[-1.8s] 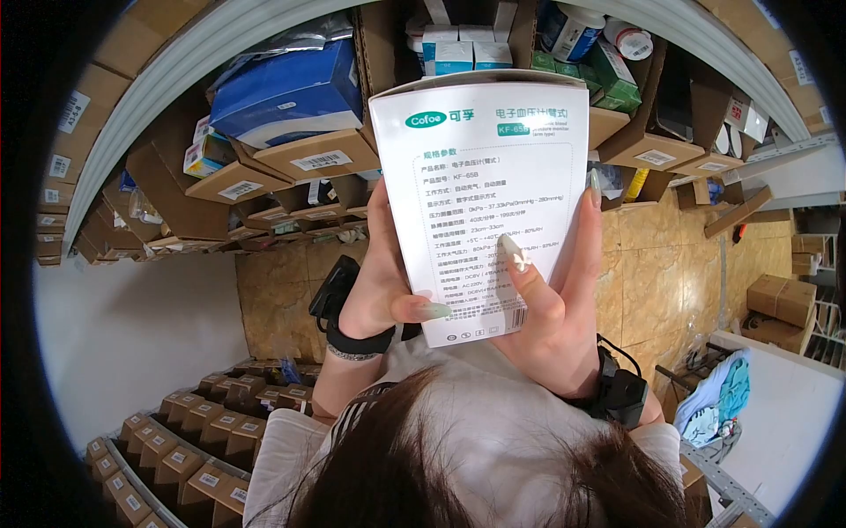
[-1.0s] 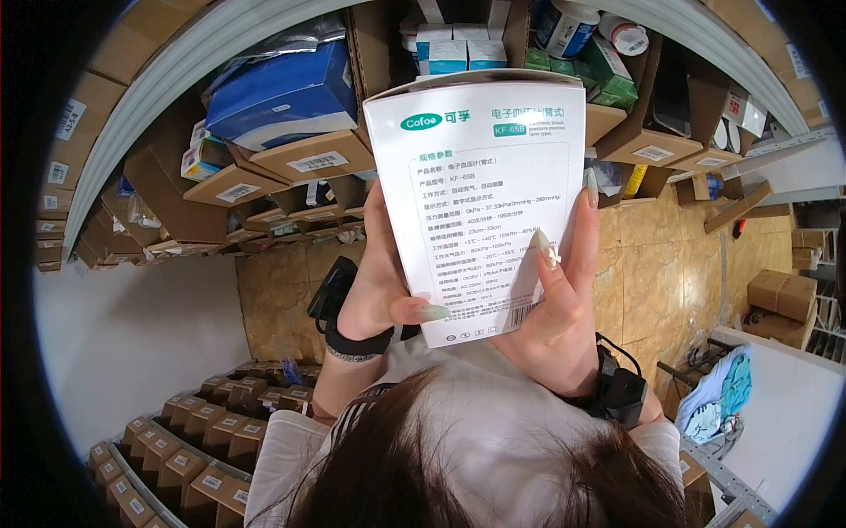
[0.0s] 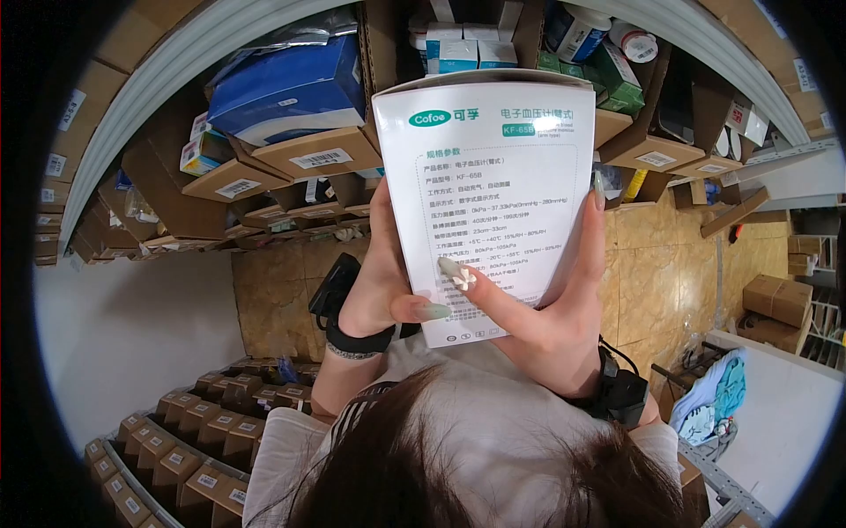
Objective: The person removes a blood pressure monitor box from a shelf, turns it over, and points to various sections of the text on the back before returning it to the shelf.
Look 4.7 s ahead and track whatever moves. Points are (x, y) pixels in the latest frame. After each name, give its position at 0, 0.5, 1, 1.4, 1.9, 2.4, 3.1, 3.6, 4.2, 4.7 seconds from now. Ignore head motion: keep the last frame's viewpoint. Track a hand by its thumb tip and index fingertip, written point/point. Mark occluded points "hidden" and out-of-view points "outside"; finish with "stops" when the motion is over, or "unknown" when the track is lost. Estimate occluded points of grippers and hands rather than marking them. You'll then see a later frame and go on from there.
right hand: (474, 293)/(534, 216) (482, 294)/(552, 214) (487, 294)/(568, 213) (486, 293)/(568, 211) (490, 292)/(577, 208) (488, 288)/(582, 206) (499, 288)/(552, 217) (499, 289)/(532, 243) (480, 317)/(568, 203) (472, 292)/(550, 194)

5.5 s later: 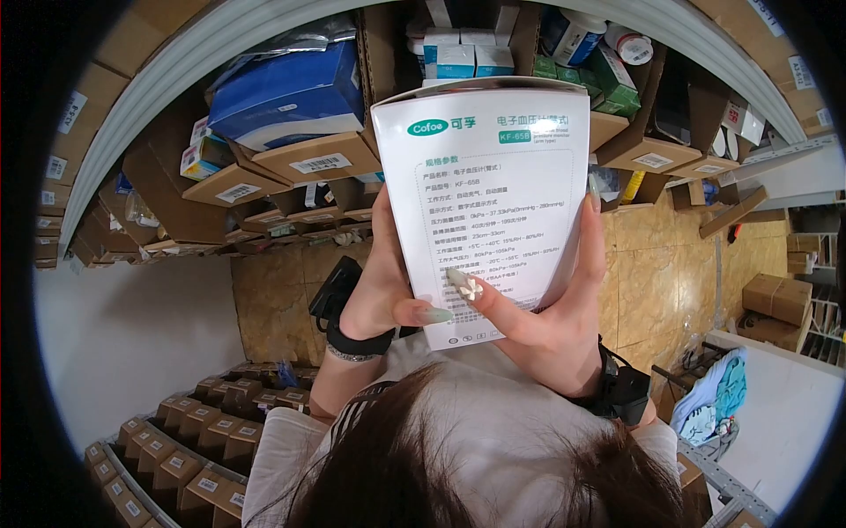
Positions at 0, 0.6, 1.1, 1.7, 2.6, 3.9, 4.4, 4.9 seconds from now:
right hand: (473, 295)/(554, 195) (479, 294)/(565, 197) (483, 293)/(570, 200) (487, 295)/(578, 206) (498, 294)/(512, 256) (519, 282)/(542, 193) (530, 276)/(535, 199) (534, 277)/(535, 199)

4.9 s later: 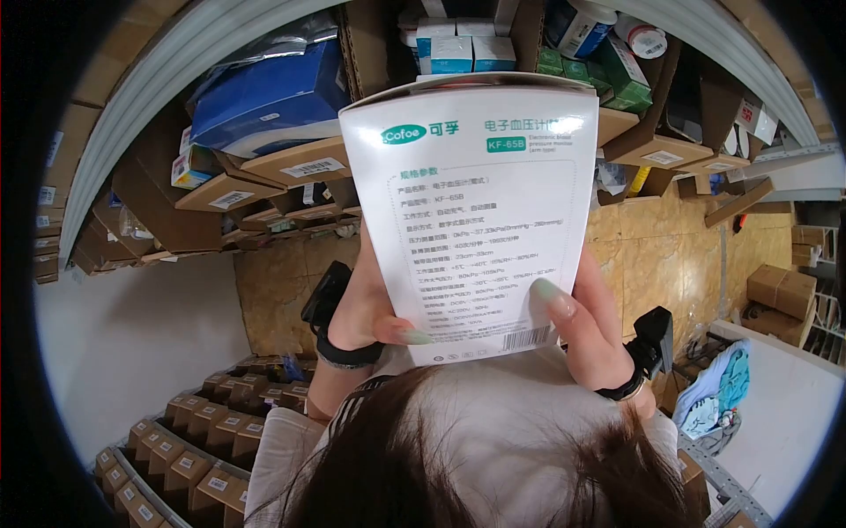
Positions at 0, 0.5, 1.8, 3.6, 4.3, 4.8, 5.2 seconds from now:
white blood pressure monitor box: (475, 224) (490, 228) (480, 225) (488, 234) stops
left hand: (408, 337)/(403, 192) (433, 338)/(401, 197) (408, 326)/(398, 186) unknown
right hand: (537, 299)/(539, 210) (482, 341)/(566, 191) (463, 319)/(546, 193) (510, 322)/(567, 185) (527, 313)/(568, 186) (539, 311)/(575, 187) (550, 317)/(571, 186)

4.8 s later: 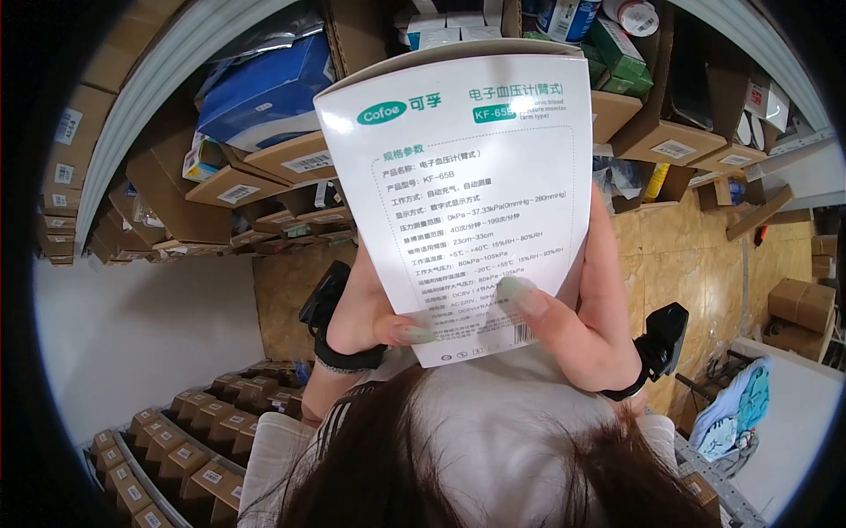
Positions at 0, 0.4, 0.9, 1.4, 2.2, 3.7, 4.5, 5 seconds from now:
left hand: (404, 331)/(412, 205) (396, 332)/(407, 208) (398, 333)/(401, 195) (418, 335)/(400, 192) (429, 333)/(401, 196) (421, 340)/(404, 201) unknown
right hand: (519, 297)/(559, 157) (530, 302)/(555, 157) (495, 329)/(556, 157) (473, 311)/(556, 159) (482, 306)/(560, 158) (492, 305)/(563, 162) (492, 305)/(559, 162) (499, 304)/(555, 163)

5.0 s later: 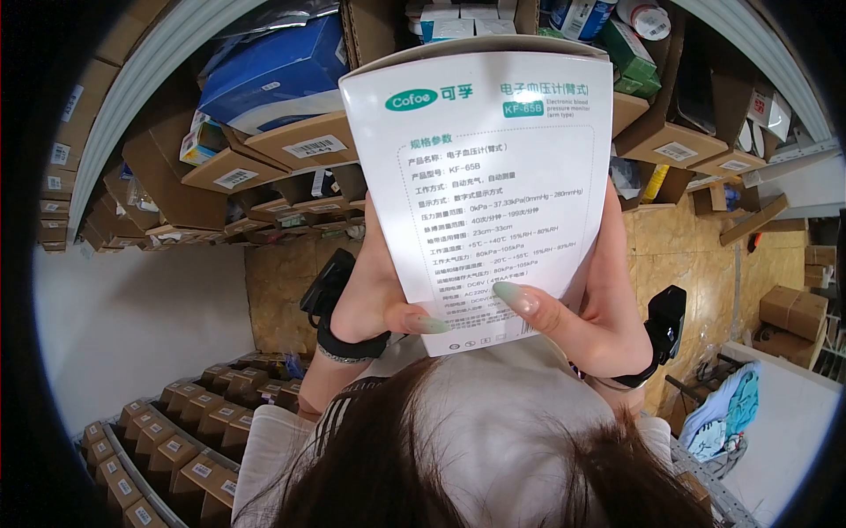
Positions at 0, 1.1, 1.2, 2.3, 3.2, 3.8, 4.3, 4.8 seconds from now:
right hand: (512, 294)/(569, 156) (530, 299)/(568, 156) (508, 318)/(571, 153) (492, 300)/(576, 157) (500, 302)/(572, 160) (511, 301)/(572, 161) (517, 319)/(570, 157) (480, 328)/(579, 150)

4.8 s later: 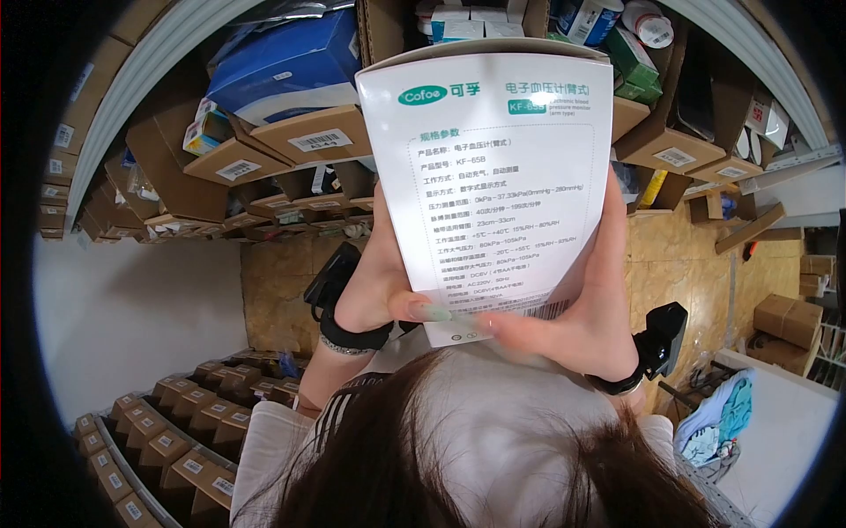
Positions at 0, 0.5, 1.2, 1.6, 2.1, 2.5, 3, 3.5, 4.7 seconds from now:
left hand: (432, 311)/(418, 174) (437, 306)/(418, 173) (437, 308)/(419, 173) (436, 316)/(423, 175) (445, 320)/(417, 170) (441, 315)/(422, 172) (437, 317)/(422, 174) (426, 321)/(421, 170) (454, 311)/(429, 194)
right hand: (486, 320)/(585, 149) (489, 297)/(582, 149) (506, 298)/(581, 154) (528, 304)/(578, 156) (504, 333)/(581, 175) (495, 308)/(585, 172) (507, 308)/(585, 177) (517, 304)/(578, 176) (506, 339)/(602, 199)

